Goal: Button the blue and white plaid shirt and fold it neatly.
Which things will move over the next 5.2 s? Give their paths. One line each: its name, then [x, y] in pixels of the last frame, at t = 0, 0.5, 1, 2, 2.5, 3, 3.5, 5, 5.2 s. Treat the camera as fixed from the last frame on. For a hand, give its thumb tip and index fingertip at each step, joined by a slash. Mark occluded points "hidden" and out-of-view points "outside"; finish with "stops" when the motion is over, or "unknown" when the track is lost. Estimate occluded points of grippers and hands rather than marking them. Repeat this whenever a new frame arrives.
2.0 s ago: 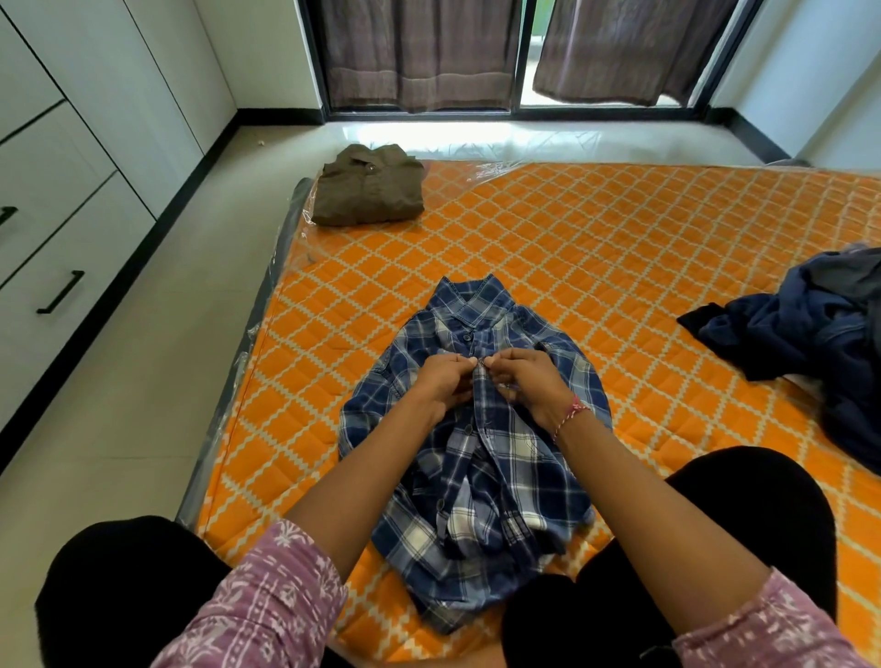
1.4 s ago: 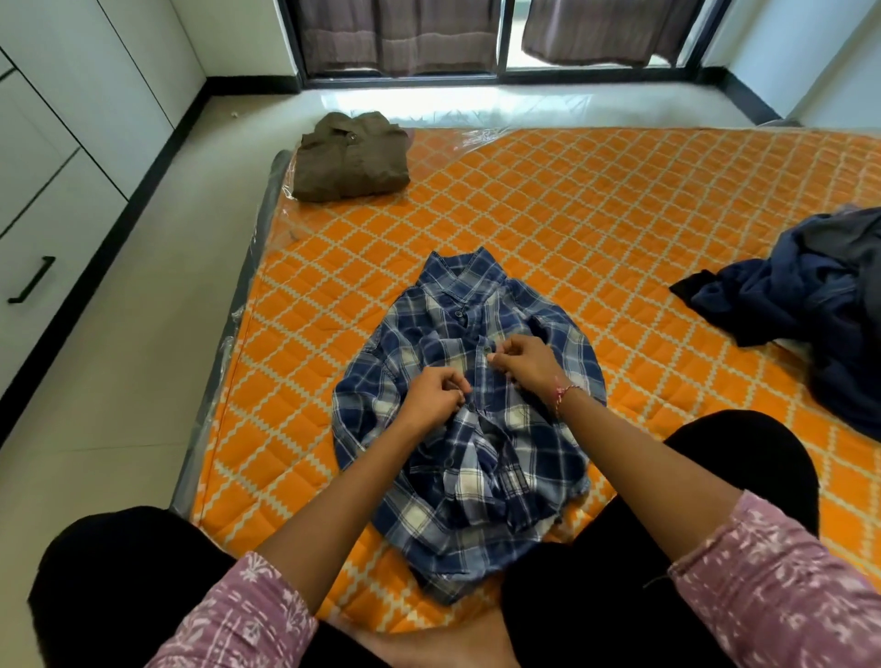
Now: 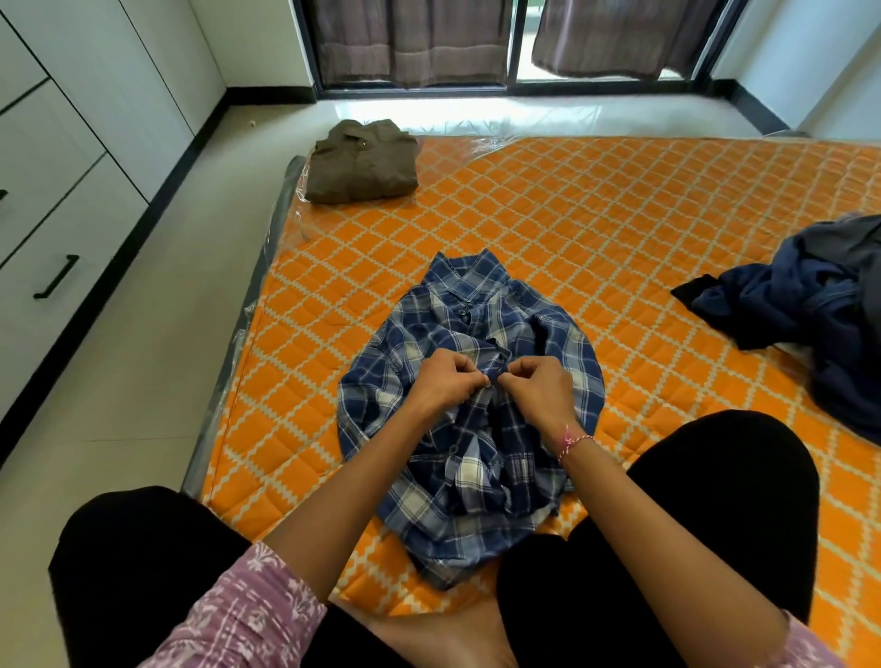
left hand: [481, 380]/[474, 391] [482, 370]/[477, 381] [481, 357]/[481, 368] [491, 339]/[487, 349] [484, 365]/[484, 375] [490, 403]/[493, 411] [505, 355]/[501, 361] [496, 302]/[498, 317] [487, 296]/[495, 317]
right hand: [502, 376]/[505, 390] [494, 374]/[491, 384] [495, 368]/[494, 375] [499, 339]/[497, 344] [511, 312]/[509, 318] [502, 412]/[512, 417] [515, 361]/[531, 371] [504, 308]/[500, 317] [508, 304]/[507, 321]

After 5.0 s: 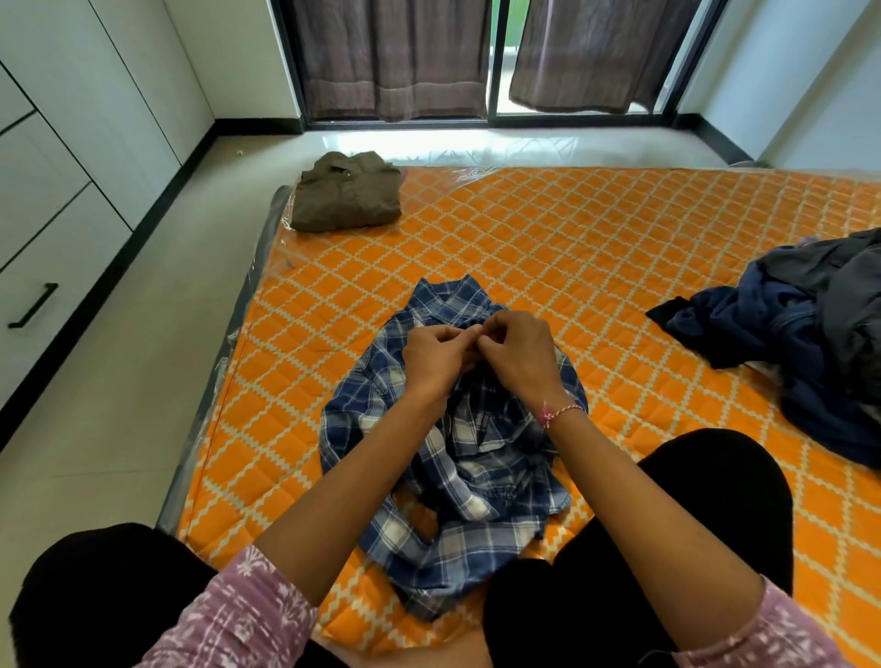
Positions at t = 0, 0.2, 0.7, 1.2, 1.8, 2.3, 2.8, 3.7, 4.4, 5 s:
blue and white plaid shirt: [461, 441] [461, 440] [457, 438] [456, 443] [459, 441] [476, 392] [482, 347] [466, 425] [466, 427] [462, 418]
left hand: [476, 328]/[478, 342] [467, 322]/[475, 342] [477, 354]/[475, 352] [463, 384]/[451, 389] [481, 379]/[479, 383] [460, 201]/[459, 210] [454, 176]/[447, 179] [487, 327]/[489, 339] [493, 321]/[497, 337] [486, 302]/[484, 309]
right hand: [483, 333]/[480, 342] [487, 330]/[486, 346] [496, 306]/[498, 313] [469, 392]/[476, 399] [495, 372]/[501, 381] [537, 219]/[541, 232] [571, 174]/[575, 188] [507, 332]/[499, 343] [502, 323]/[499, 337] [491, 285]/[492, 290]

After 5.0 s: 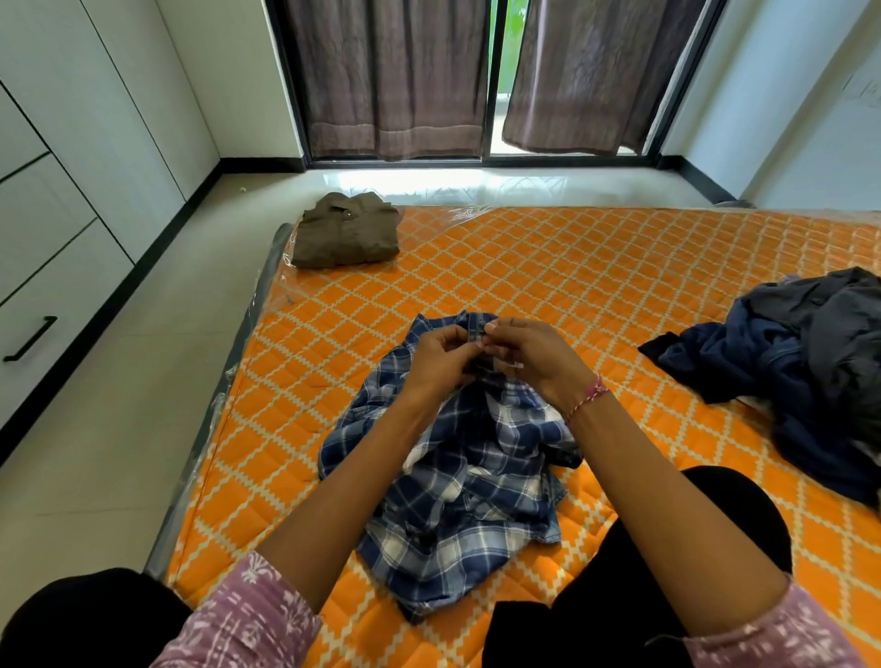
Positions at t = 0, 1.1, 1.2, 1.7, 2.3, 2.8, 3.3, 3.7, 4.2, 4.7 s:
left hand: [481, 342]/[479, 349] [422, 445]/[406, 458] [415, 437]/[411, 448] [454, 419]/[437, 402] [429, 428]/[436, 422] [455, 429]/[456, 455] [457, 444]/[460, 453] [457, 435]/[459, 450] [461, 411]/[454, 428] [457, 411]/[467, 427]
right hand: [486, 325]/[487, 330] [490, 448]/[508, 442] [483, 461]/[495, 453] [477, 431]/[483, 441] [477, 419]/[474, 427] [459, 452]/[458, 460] [470, 442]/[471, 453] [476, 442]/[470, 453] [471, 424]/[473, 437] [470, 412]/[471, 420]

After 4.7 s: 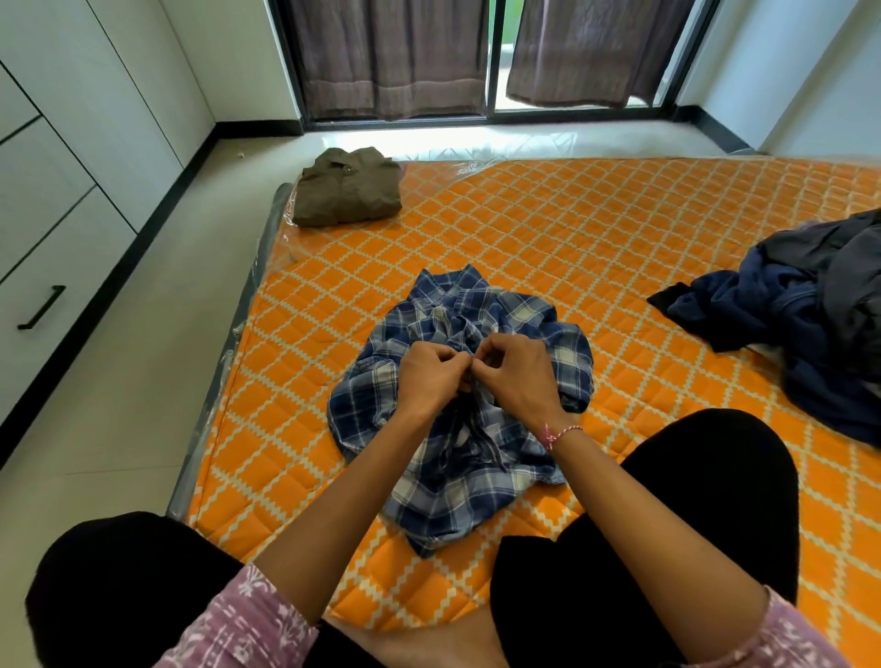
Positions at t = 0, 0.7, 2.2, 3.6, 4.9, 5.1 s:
blue and white plaid shirt: [465, 404] [465, 394] [458, 312] [531, 78] [512, 182] [526, 158]
left hand: [462, 356]/[473, 372] [462, 423]/[459, 425] [390, 187]/[391, 190] outside [430, 77]/[440, 66] [456, 32]/[471, 20]
right hand: [475, 356]/[476, 364] [479, 399]/[479, 410] [522, 199]/[528, 202] outside [642, 42]/[625, 34] [650, 6]/[626, 11]

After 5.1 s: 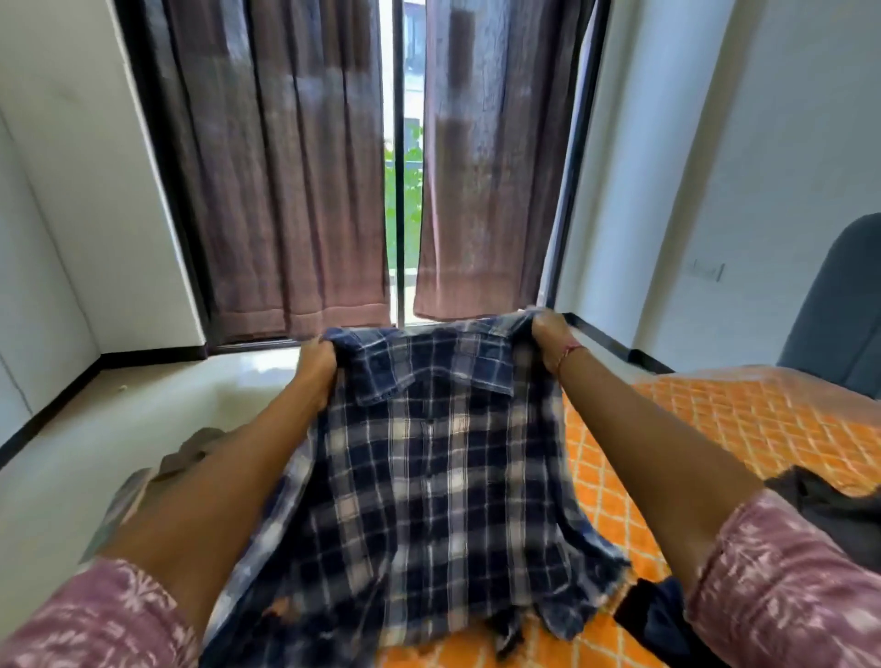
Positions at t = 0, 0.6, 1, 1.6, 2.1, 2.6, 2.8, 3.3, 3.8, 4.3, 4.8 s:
blue and white plaid shirt: [434, 475] [453, 320] [421, 578] [437, 634] [435, 660] outside outside outside outside outside outside
left hand: [340, 349]/[356, 339] [302, 274]/[306, 232] outside/[281, 621] outside outside outside outside outside outside [278, 617]/[287, 637] outside/[351, 584]
right hand: [532, 325]/[510, 326] [611, 207]/[593, 193] outside/[561, 597] outside outside outside outside outside outside [277, 615]/[300, 594] [368, 499]/[349, 486]

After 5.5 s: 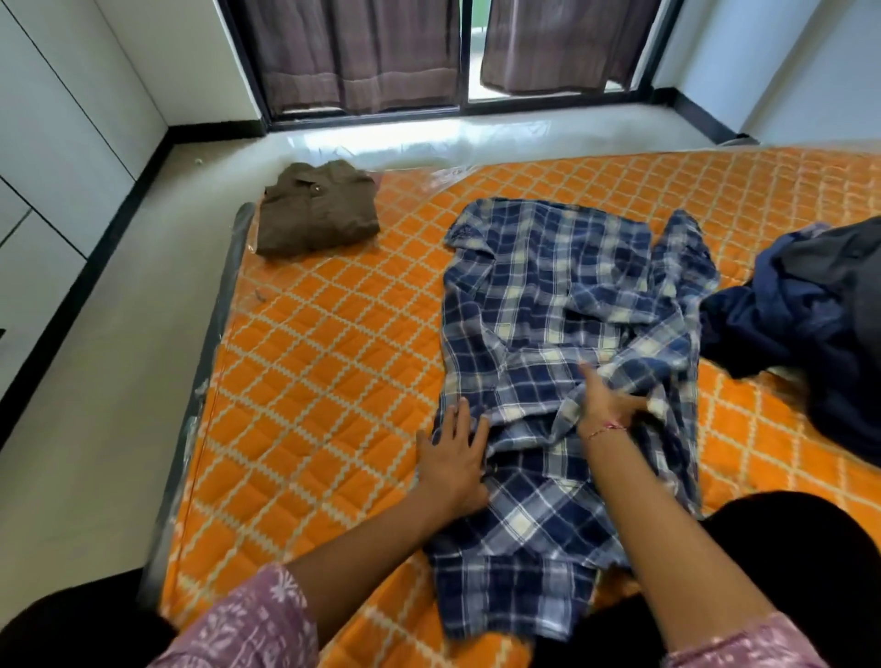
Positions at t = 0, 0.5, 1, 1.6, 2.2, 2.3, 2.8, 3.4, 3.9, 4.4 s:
blue and white plaid shirt: [564, 399] [578, 407] [568, 414] [576, 321] [575, 290] [578, 303] [571, 311] [574, 338] [571, 384] [566, 397]
left hand: [477, 478]/[480, 412] [436, 517]/[468, 478] [470, 497]/[454, 501] [476, 256]/[474, 261] [474, 180]/[463, 197] [484, 205]/[467, 228] [477, 212]/[462, 205] [483, 309]/[462, 288] [485, 440]/[459, 412] [550, 432]/[531, 396]
right hand: [577, 375]/[603, 400] [604, 430]/[618, 424] [550, 385]/[560, 358] [489, 256]/[497, 249] [524, 197]/[517, 197] [541, 211]/[535, 215] [545, 222]/[554, 208] [495, 315]/[512, 288] [483, 404]/[497, 394] [637, 373]/[695, 360]

